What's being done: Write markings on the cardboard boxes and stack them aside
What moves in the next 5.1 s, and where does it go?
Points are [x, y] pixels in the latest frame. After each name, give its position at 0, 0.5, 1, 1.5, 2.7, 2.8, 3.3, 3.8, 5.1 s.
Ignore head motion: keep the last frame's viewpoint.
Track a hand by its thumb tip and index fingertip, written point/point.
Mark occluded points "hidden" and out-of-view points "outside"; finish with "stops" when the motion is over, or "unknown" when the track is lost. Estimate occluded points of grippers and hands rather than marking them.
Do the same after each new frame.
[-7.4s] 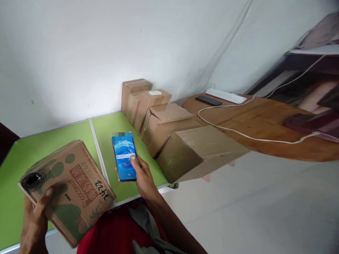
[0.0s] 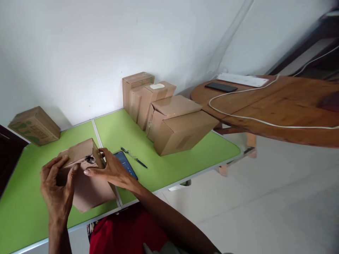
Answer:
smartphone: [125, 164] [125, 164] [125, 164] [125, 164] [125, 164] [125, 164] [125, 164] hidden [121, 156]
pen: [135, 158] [135, 158] [135, 158] [132, 153] [132, 125] [127, 129] [133, 149] [135, 153] [135, 153]
plain cardboard box with torn corner: [89, 176] [88, 173] [90, 168] [90, 168] [88, 171] [88, 170] [89, 171] [88, 173] [86, 173]
left hand: [77, 165]/[67, 156] [84, 155]/[71, 154] [89, 160]/[71, 150] [97, 159]/[72, 149] [94, 162]/[73, 152] [94, 162]/[73, 151] [93, 161]/[73, 150] [92, 164]/[72, 152] [89, 165]/[68, 152]
right hand: [82, 173]/[94, 154] [84, 156]/[92, 149] [89, 154]/[92, 141] [137, 158]/[136, 158] [120, 132]/[119, 134] [124, 136]/[123, 135] [136, 157]/[137, 155] unknown

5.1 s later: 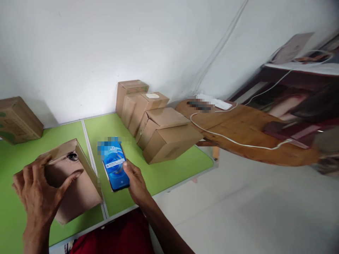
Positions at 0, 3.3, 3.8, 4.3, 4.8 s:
plain cardboard box with torn corner: [71, 182] hidden hidden [9, 139] [9, 139]
flat cardboard box with white label: [171, 143] [171, 143] [177, 141] [119, 162] [102, 177]
right hand: [123, 160]/[114, 170] [217, 106]/[225, 95] [196, 150]/[178, 141] [168, 175]/[152, 141] [129, 153]/[117, 161]

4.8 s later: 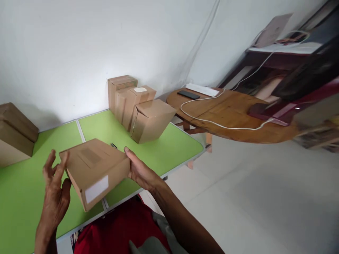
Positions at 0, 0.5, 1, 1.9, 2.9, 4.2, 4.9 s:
pen: [115, 147] [115, 147] [115, 147] [120, 151] [74, 178] [123, 149] [130, 153]
flat cardboard box with white label: [96, 171] [78, 172] [81, 188] [68, 189] [73, 193] [71, 193] [35, 213]
left hand: [69, 174]/[66, 154] [55, 187]/[48, 163] [52, 179]/[52, 167] [66, 185]/[30, 173] [67, 188]/[37, 177] [61, 192]/[33, 183] unknown
right hand: [120, 147]/[110, 156] [93, 160]/[98, 164] [83, 172]/[94, 160] [124, 157]/[125, 157] [58, 182]/[61, 182] [125, 155]/[127, 157] [56, 197]/[59, 178]

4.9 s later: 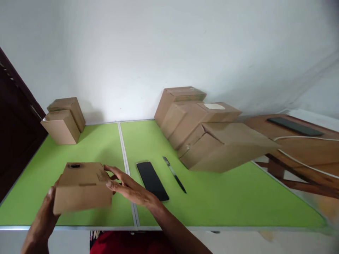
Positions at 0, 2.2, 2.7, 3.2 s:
flat cardboard box with white label: [83, 188] hidden hidden [94, 144]
taped cardboard box: [225, 147] [234, 139] [186, 168] [156, 168]
right hand: [104, 183]/[100, 166] [318, 152]/[252, 139] [267, 160]/[219, 138] unknown

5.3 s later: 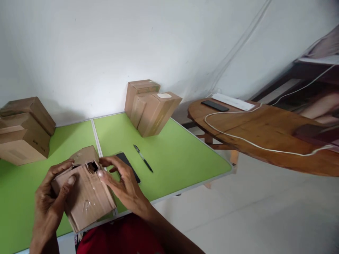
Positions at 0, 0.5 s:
taped cardboard box: [85, 190] [85, 183]
right hand: [97, 172]/[96, 165] [86, 159]/[85, 153]

